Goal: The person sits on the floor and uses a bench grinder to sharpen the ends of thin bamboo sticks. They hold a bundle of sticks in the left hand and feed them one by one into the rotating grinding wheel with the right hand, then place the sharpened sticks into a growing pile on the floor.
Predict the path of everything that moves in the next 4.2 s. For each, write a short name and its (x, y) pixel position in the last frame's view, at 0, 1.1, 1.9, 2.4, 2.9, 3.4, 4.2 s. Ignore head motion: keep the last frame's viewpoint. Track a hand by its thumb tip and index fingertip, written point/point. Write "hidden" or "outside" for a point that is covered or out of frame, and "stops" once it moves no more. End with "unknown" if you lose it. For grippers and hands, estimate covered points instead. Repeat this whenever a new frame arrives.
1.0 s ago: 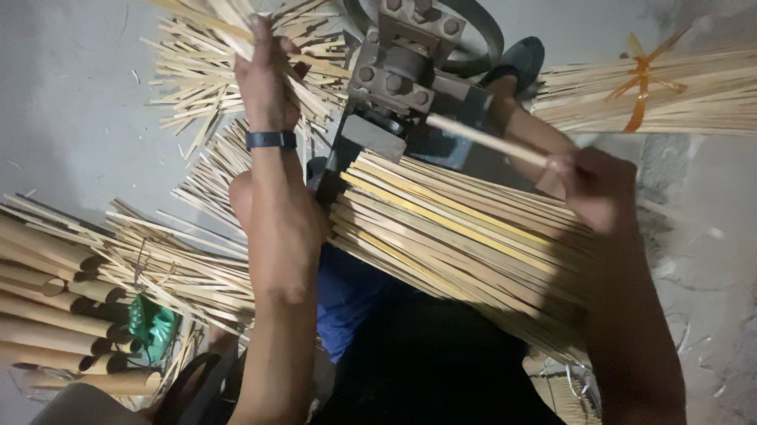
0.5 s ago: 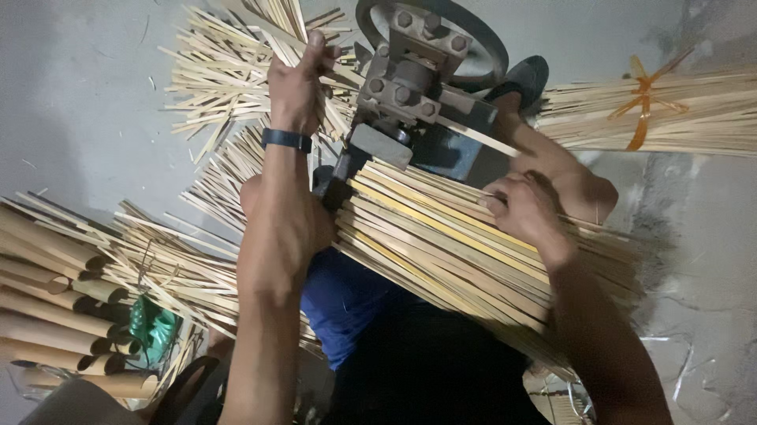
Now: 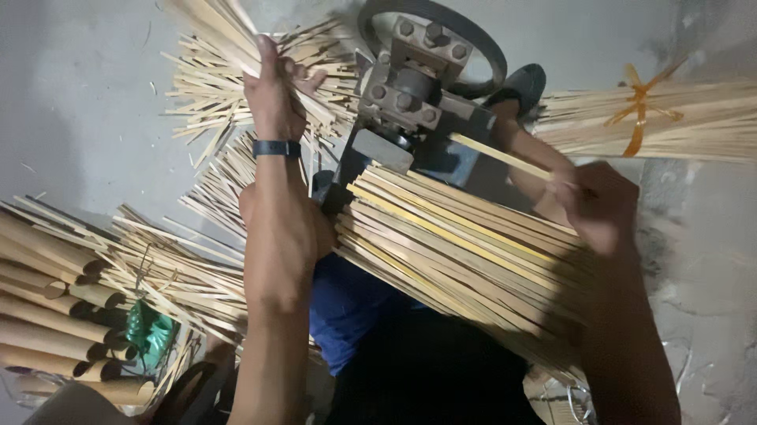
bundle of thin bamboo strips: (251, 53) (264, 57) (290, 60) (270, 61) (285, 58) (262, 49) (274, 53)
thin bamboo strip: hidden hidden hidden (553, 203) (450, 136) hidden hidden
left hand: (267, 35)/(279, 50) (280, 38)/(291, 59) (319, 51)/(324, 58) (293, 46)/(302, 64) (321, 59)/(325, 66) (284, 44)/(294, 52) (313, 57)/(303, 50)
right hand: (559, 193)/(555, 182) (546, 182)/(547, 181) (500, 209)/(499, 207) (586, 189)/(584, 198) (489, 195)/(488, 191) (516, 207)/(519, 198) (573, 196)/(578, 199)

